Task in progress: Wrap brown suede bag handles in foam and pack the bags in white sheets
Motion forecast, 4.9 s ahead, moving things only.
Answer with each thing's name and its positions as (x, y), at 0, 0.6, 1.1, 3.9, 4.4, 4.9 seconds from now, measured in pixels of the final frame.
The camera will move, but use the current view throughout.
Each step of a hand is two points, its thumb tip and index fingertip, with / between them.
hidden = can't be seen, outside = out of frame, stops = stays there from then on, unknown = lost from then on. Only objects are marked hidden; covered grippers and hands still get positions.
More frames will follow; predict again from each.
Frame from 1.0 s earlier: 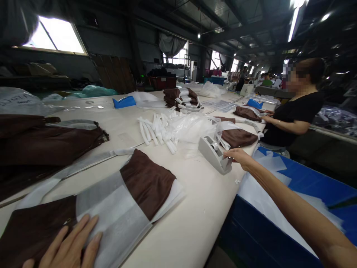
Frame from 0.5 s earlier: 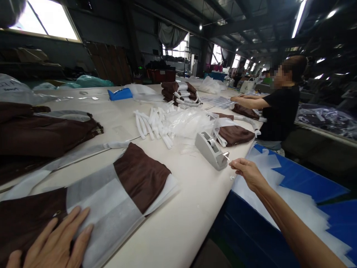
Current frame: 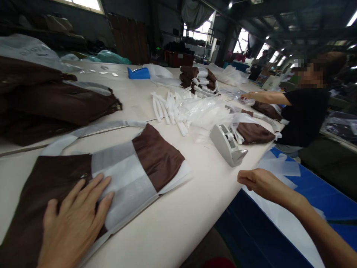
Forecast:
strip of clear tape: (239, 176) (93, 183) (96, 182) hidden hidden hidden
left hand: (106, 194)/(108, 178) (106, 203)/(102, 184) (108, 203)/(113, 186) unknown
right hand: (241, 181)/(248, 190) (113, 180)/(113, 183) (112, 176)/(110, 173) (232, 107)/(223, 114) (110, 166)/(121, 170) outside

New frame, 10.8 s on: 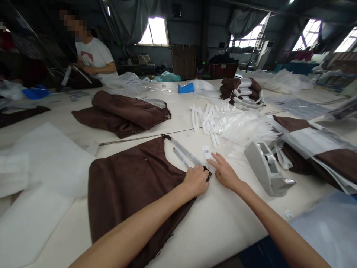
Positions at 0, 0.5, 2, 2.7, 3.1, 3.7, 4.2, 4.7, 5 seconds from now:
brown suede bag with hang tag: (137, 194) (136, 195) hidden (127, 184) (127, 198) (133, 191) (137, 189) (139, 191) (140, 193)
small white foam piece: hidden hidden hidden (232, 152) (208, 168) (204, 178) (203, 176) (198, 170) (197, 169)
left hand: (211, 182)/(208, 180) (195, 171)/(196, 175) unknown
right hand: (219, 170)/(207, 166) (208, 187)/(212, 193) (234, 141)/(238, 135) (244, 149)/(247, 151) (212, 171)/(217, 168) (200, 172)/(200, 169) (200, 165)/(198, 167) (202, 162)/(197, 163) (200, 165)/(197, 164)

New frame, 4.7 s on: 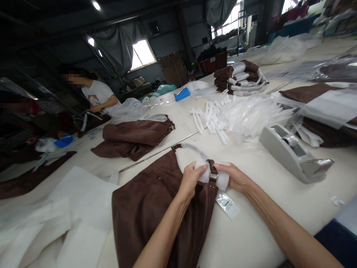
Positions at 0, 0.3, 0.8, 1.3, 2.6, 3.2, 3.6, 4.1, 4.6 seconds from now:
brown suede bag with hang tag: (159, 212) (161, 213) (161, 218) (158, 208) (157, 209) (156, 220) (154, 221) (159, 200) (157, 201)
small white foam piece: (213, 175) (212, 174) (214, 169) (204, 168) (206, 172) (204, 175) (207, 176) (207, 177) (211, 179)
left hand: (207, 164)/(205, 169) (207, 167)/(202, 168) (214, 170)/(206, 165) (209, 169)/(203, 169) (210, 168)/(210, 174) (207, 168)/(209, 173) (207, 173)/(212, 181) (209, 178)/(210, 183) (212, 180)/(212, 186)
right hand: (214, 166)/(210, 167) (213, 169)/(210, 168) (225, 165)/(221, 166) (213, 168)/(207, 172) (208, 175)/(209, 179) (206, 181)/(209, 188) (208, 184)/(212, 188) (240, 188)/(240, 191) (300, 149)/(311, 156)

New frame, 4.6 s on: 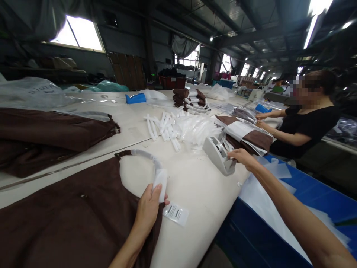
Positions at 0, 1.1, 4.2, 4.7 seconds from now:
brown suede bag with hang tag: (73, 227) (58, 267) (89, 256) (80, 220)
small white foam piece: (160, 185) (153, 183) (163, 195) hidden
strip of clear tape: (226, 153) (201, 177) hidden hidden
left hand: (162, 185)/(161, 192) (161, 187)/(162, 195) (94, 205)/(101, 195) (121, 168)/(113, 164)
right hand: (224, 153)/(229, 158) (202, 178)/(206, 185) (171, 177)/(180, 185) unknown

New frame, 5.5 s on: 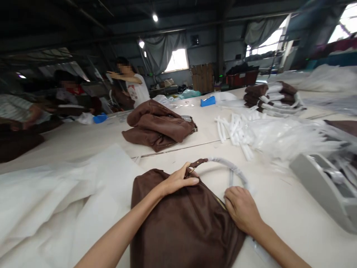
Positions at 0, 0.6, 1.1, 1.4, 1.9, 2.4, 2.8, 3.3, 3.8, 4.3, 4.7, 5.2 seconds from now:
brown suede bag with hang tag: (184, 223) (183, 217) (199, 206) (198, 204) (182, 229) (182, 233) (189, 232) (187, 235) (185, 233) (187, 230) (186, 229) (183, 226)
small white foam piece: hidden hidden hidden (286, 140) (289, 144) (202, 182) (199, 176) (198, 181) (198, 182) (197, 180) (199, 181) (200, 184)
left hand: (198, 179)/(198, 174) (203, 184)/(198, 189) (201, 181)/(197, 189) (199, 182)/(195, 190) (195, 184)/(196, 188) (196, 184)/(198, 188) (198, 184)/(187, 173) (198, 185)/(196, 176) (198, 185)/(199, 178) (198, 179)/(202, 185) (202, 187)/(203, 185) (200, 186)/(199, 182)
right hand: (226, 197)/(225, 203) (228, 198)/(227, 200) (301, 144)/(298, 140) (287, 136)/(291, 128) (297, 137)/(304, 137) (201, 164)/(199, 164) (200, 169)/(199, 168) (201, 179)/(202, 179) (216, 188)/(207, 190) (202, 182)/(206, 183) (205, 183)/(204, 168) (207, 184)/(204, 181)

